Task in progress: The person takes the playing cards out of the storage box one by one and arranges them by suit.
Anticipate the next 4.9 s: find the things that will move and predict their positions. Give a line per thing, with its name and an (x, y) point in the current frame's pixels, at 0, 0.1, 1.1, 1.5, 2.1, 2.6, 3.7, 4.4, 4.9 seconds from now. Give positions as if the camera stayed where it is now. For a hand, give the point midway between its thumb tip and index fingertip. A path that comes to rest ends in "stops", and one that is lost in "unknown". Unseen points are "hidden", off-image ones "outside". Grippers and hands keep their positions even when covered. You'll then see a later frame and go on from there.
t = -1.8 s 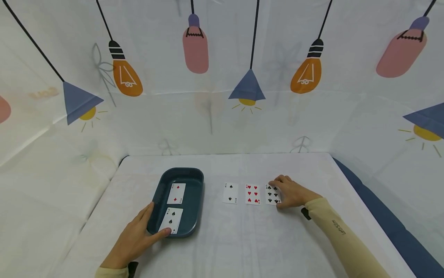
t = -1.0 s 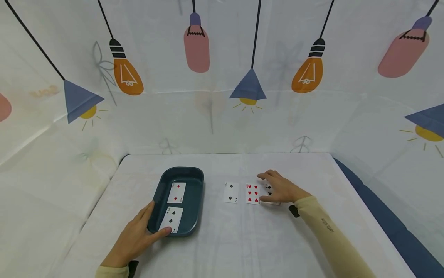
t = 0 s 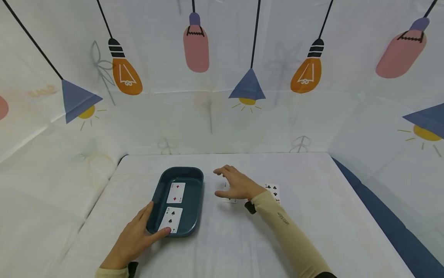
two of diamonds playing card: (176, 193) (176, 193) (176, 193) (176, 193) (176, 192) (175, 193) (175, 190) (179, 189) (190, 189)
right hand: (214, 185) (212, 183) (177, 188) (174, 189) (174, 192) (176, 193) (174, 191) (179, 190) (190, 190)

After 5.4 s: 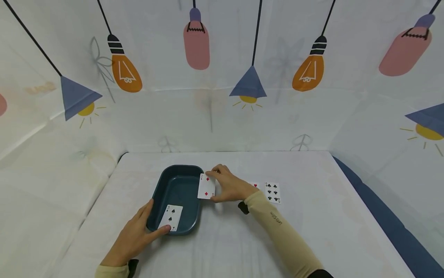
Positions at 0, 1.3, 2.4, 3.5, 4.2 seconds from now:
two of diamonds playing card: (207, 186) (254, 187) (289, 193) (291, 194) hidden
right hand: (208, 188) (257, 189) (292, 195) (293, 194) (267, 187)

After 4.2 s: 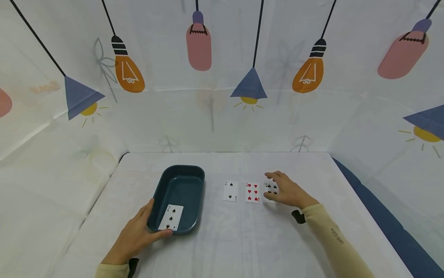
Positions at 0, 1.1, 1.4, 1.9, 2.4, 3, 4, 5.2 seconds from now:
right hand: (267, 187) (216, 192) (201, 194) (182, 195) (168, 205) (166, 216) (171, 219) (173, 220)

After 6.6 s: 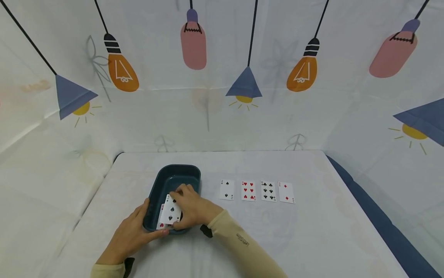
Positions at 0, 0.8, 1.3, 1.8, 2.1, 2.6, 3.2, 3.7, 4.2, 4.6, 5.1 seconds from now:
three of spades playing card: (171, 210) (204, 211) (221, 218) (223, 218) stops
seven of hearts playing card: (161, 222) (161, 222) (161, 222) (161, 222) (161, 222) (161, 222) (161, 222) (161, 222) (161, 222) (161, 222) (168, 216)
right hand: (170, 212) (204, 217) (221, 224) (222, 223) (221, 224) (218, 214) (203, 202) (185, 202) (175, 204) (169, 209) (164, 216)

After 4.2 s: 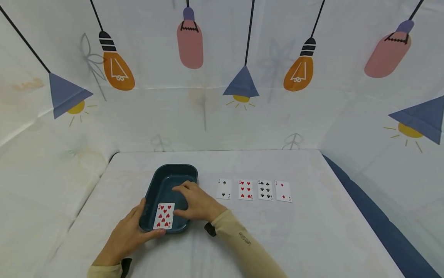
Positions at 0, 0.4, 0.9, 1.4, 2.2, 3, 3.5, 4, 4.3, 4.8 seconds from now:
seven of hearts playing card: (164, 216) (164, 216) (164, 216) (164, 216) (164, 214) (162, 209) (164, 207) (167, 207) (172, 206) (190, 210)
right hand: (171, 204) (166, 209) (161, 216) (163, 217) (163, 217) (161, 212) (162, 208) (166, 209) (171, 208) (190, 213)

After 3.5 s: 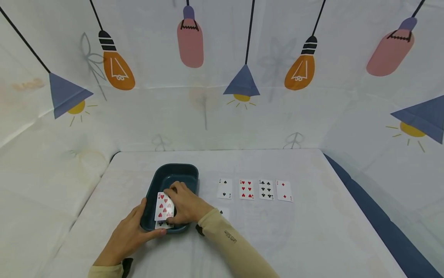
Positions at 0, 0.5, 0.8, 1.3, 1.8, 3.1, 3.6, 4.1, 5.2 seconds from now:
seven of hearts playing card: (164, 207) (168, 207) (173, 207) (191, 210) (210, 215) (248, 217) stops
right hand: (163, 208) (167, 209) (172, 208) (191, 213) (210, 218) (249, 221) (249, 221) (240, 210) (189, 201)

